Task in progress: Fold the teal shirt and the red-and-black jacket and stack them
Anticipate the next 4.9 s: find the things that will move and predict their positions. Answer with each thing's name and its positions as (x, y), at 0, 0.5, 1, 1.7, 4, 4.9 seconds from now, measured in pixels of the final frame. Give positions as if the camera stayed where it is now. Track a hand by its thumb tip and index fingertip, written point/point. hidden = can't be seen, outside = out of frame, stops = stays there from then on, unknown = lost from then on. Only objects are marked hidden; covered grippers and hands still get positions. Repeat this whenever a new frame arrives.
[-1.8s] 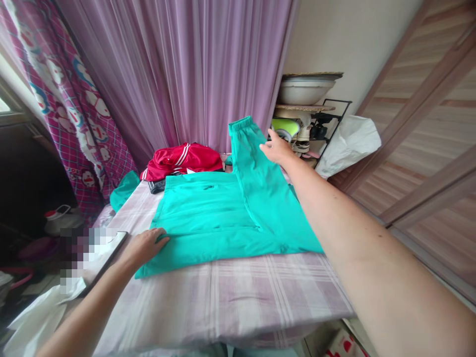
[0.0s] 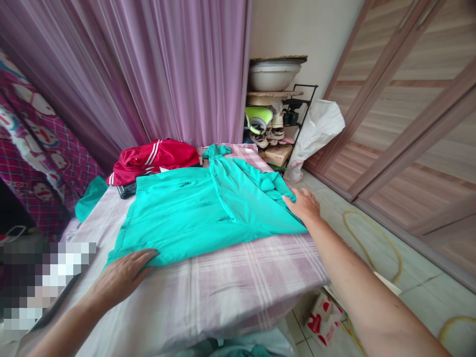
left hand: (154, 265)/(158, 253) (161, 248)/(168, 239) (168, 240)/(169, 229) (167, 238)/(170, 229) (128, 230)/(122, 237) (123, 227)/(119, 222)

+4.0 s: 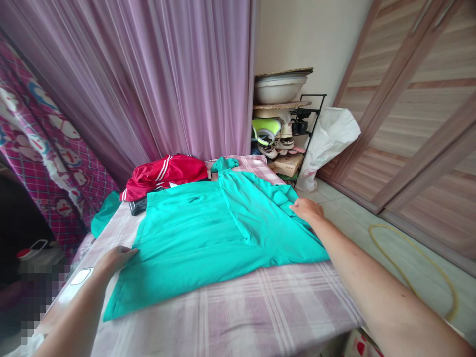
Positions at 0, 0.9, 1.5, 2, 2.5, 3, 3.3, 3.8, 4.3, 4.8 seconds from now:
left hand: (137, 249)/(131, 257) (133, 245)/(129, 239) (172, 224)/(165, 218) (201, 223)/(198, 214) (182, 211)/(184, 206) (211, 230)/(210, 216) (207, 217)/(205, 211) (164, 241)/(157, 233) unknown
right hand: (290, 205)/(293, 209) (294, 217)/(297, 218) (253, 223)/(250, 214) (258, 196)/(257, 191) (223, 202)/(216, 198) (225, 244)/(216, 241) (266, 244)/(251, 231) (294, 253)/(277, 240) (300, 246)/(287, 241) (309, 247)/(300, 245)

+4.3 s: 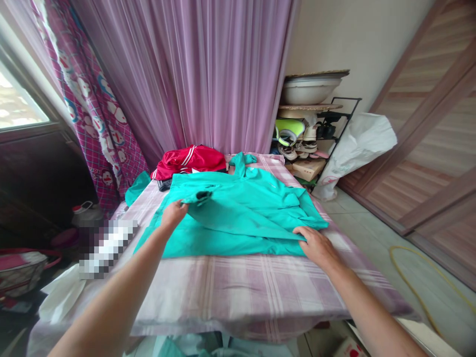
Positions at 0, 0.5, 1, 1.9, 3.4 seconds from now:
right hand: (303, 240)/(291, 234) (313, 242)/(304, 240) (299, 232)/(288, 230) (265, 236)/(262, 224) (248, 230)/(247, 219)

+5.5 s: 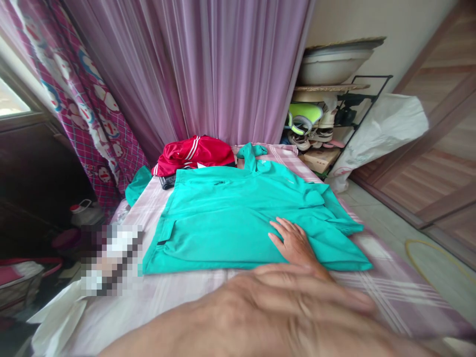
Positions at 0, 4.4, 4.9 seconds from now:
left hand: (246, 290)/(244, 281) (132, 243)/(110, 241) (132, 243)/(109, 239)

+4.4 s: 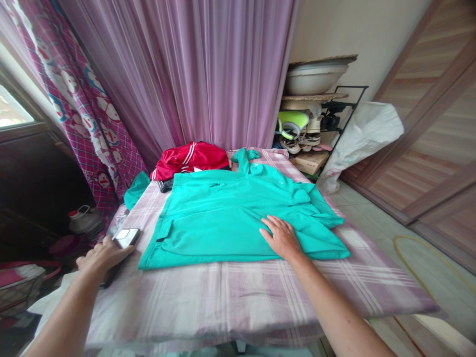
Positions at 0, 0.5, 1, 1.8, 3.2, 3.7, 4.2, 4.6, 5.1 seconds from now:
teal long-sleeved shirt: (239, 216) (239, 216) (239, 216) (239, 216) (238, 215) (242, 230) (240, 227) (243, 228) (239, 232)
left hand: (134, 242)/(112, 241) (134, 242)/(112, 240) (133, 242)/(113, 240) (136, 244)/(116, 247) (176, 179)/(177, 178) (175, 216)/(176, 214) (179, 204)/(184, 204) (187, 208)/(190, 205) (200, 214)/(200, 208)
right hand: (262, 229)/(261, 220) (262, 229)/(261, 220) (262, 229)/(261, 220) (263, 230)/(261, 221) (284, 169)/(285, 172) unknown

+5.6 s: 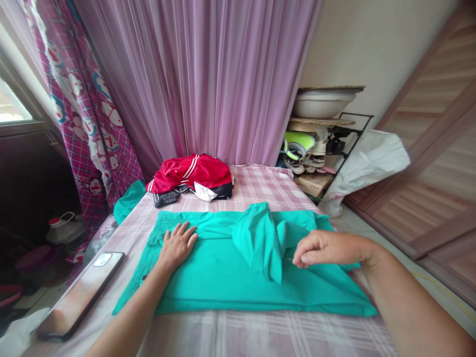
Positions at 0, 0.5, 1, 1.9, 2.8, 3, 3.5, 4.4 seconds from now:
left hand: (196, 236)/(197, 228) (191, 233)/(193, 229) (210, 223)/(211, 215) (190, 240)/(190, 239) (188, 245)/(187, 242) (186, 242)/(183, 243) (187, 235)/(182, 241) (174, 219)/(174, 216)
right hand: (297, 252)/(293, 258) (288, 268)/(308, 278) (275, 220)/(275, 213) (281, 221)/(282, 214) (281, 222)/(282, 215) (281, 221)/(282, 215) (281, 221)/(282, 215) (299, 216)/(302, 209)

